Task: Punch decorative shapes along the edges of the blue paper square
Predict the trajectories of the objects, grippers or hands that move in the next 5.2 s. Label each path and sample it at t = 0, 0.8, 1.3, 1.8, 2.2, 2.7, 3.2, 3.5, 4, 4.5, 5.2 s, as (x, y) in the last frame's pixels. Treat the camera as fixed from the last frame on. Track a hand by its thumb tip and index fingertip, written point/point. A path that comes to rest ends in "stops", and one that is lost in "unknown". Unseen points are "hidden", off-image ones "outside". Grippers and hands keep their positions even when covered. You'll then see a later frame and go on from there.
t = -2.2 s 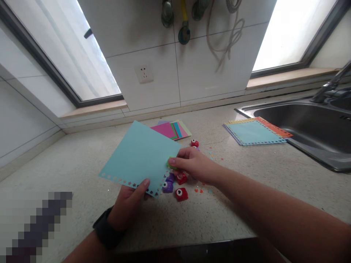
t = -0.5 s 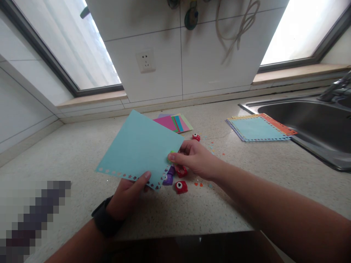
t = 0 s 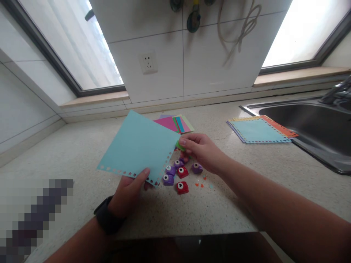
light blue paper square: (139, 149) (141, 147) (143, 147) (140, 146) (137, 146) (133, 146) (130, 155) (124, 161) (122, 163) (126, 162) (131, 158)
green craft punch: (180, 145) (190, 154) (191, 153) (191, 153) (191, 153) (191, 153) (191, 153) (191, 153) (191, 153) (191, 153) hidden
red craft punch: (182, 188) (182, 188) (182, 188) (182, 188) (182, 188) (185, 139) (190, 125) (194, 136) (190, 148) (185, 146) (184, 145)
left hand: (150, 168)/(147, 184) (151, 166)/(147, 183) (151, 166)/(149, 179) (149, 165)/(148, 180) (147, 163)/(148, 176) (146, 163)/(147, 183) (150, 165)/(147, 188) (148, 167)/(147, 188) (147, 167)/(148, 187) (148, 177)/(150, 181) (147, 177)/(151, 177)
right hand: (178, 140)/(180, 148) (181, 141)/(183, 145) (184, 142)/(184, 147) (183, 148)/(181, 148) (180, 203)/(181, 187) (185, 137)/(184, 138) (199, 126)/(197, 121) (196, 151)/(201, 128) (192, 164)/(197, 140) (185, 159)/(186, 139) (185, 151)/(181, 140)

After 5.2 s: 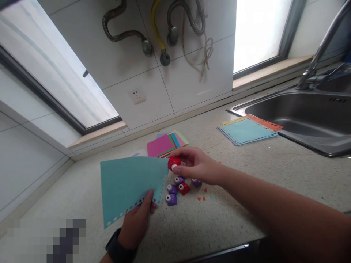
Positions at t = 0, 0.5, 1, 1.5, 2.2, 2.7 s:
light blue paper square: (133, 186) (140, 180) (141, 175) stops
red craft punch: (174, 164) (172, 167) (170, 169) stops
left hand: (151, 202)/(155, 201) (153, 195)/(152, 213) (153, 193)/(153, 207) (154, 195)/(156, 204) (155, 194)/(158, 194) (155, 194)/(158, 195)
right hand: (171, 172)/(169, 161) (167, 171)/(172, 170) (166, 170)/(173, 174) stops

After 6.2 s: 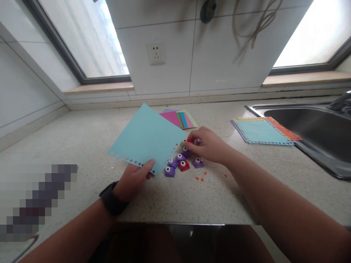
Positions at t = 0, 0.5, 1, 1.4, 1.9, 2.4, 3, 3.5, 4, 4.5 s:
light blue paper square: (147, 140) (146, 138) (145, 137) (139, 135) (132, 134) (139, 135) (143, 136) (143, 140) (137, 148) (128, 155)
red craft punch: (190, 142) (190, 152) (191, 160) stops
purple craft punch: (180, 158) (180, 158) (180, 158) (180, 158) (180, 158) (180, 158) (180, 153) (193, 123) (201, 124) (202, 137)
left hand: (155, 160)/(151, 174) (152, 157)/(152, 172) (152, 156)/(152, 169) (149, 152)/(151, 161) (145, 150)/(148, 154) (149, 153)/(150, 161) (152, 154)/(152, 168) (156, 157)/(151, 173) stops
right hand: (184, 143)/(189, 146) (186, 158)/(189, 156) (188, 161)/(193, 162) (189, 152)/(193, 155) (187, 148)/(182, 147) (179, 154)/(180, 155) (178, 152)/(179, 152) (197, 119)/(197, 121) (196, 134)/(201, 118) (194, 150)/(203, 129)

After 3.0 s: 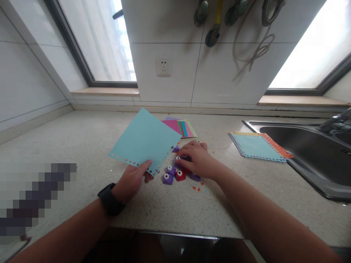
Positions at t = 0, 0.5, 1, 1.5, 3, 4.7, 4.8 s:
light blue paper square: (145, 142) (146, 145) (139, 152) (130, 159) (132, 160) hidden (144, 151)
purple craft punch: (179, 161) (194, 134) (201, 136) (202, 148) (197, 151) (184, 150) (183, 152)
left hand: (153, 160)/(151, 173) (156, 163)/(150, 178) stops
right hand: (177, 160)/(178, 160) (198, 131)/(197, 132) (196, 145)/(202, 131) (194, 160)/(204, 141) (191, 163)/(196, 144) (183, 149)/(184, 157) (182, 150)/(184, 158)

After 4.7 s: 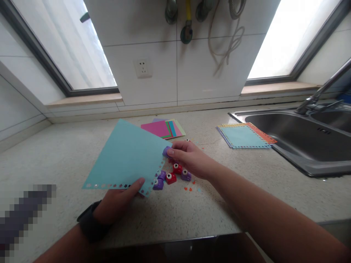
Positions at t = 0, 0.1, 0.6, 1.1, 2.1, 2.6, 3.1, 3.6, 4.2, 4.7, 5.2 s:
light blue paper square: hidden (128, 159) (131, 160) (130, 159) (131, 159) (131, 159) (129, 158) (128, 157) (130, 157) (122, 155) (111, 154)
purple craft punch: (167, 152) (167, 154) (167, 158) (167, 157) (167, 157) (166, 156) (167, 156) (175, 150) (168, 168) stops
right hand: (166, 151)/(169, 159) (165, 152)/(170, 160) (162, 156)/(168, 161) (162, 155)/(170, 160) (162, 156)/(168, 161) (161, 157)/(168, 161) (163, 155)/(169, 158) (170, 149)/(173, 153) (164, 162)/(168, 167) (181, 141)/(178, 139) (170, 161)/(164, 154)

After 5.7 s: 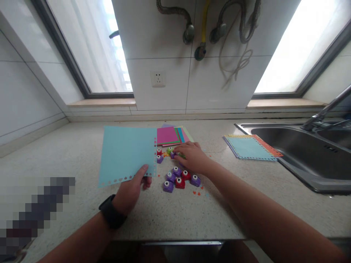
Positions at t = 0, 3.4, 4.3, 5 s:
light blue paper square: (129, 154) (140, 160) stops
purple craft punch: (173, 155) (180, 155) stops
left hand: (148, 165)/(150, 181) (155, 182)/(148, 191) stops
right hand: (176, 157)/(173, 153) (178, 152)/(180, 158) stops

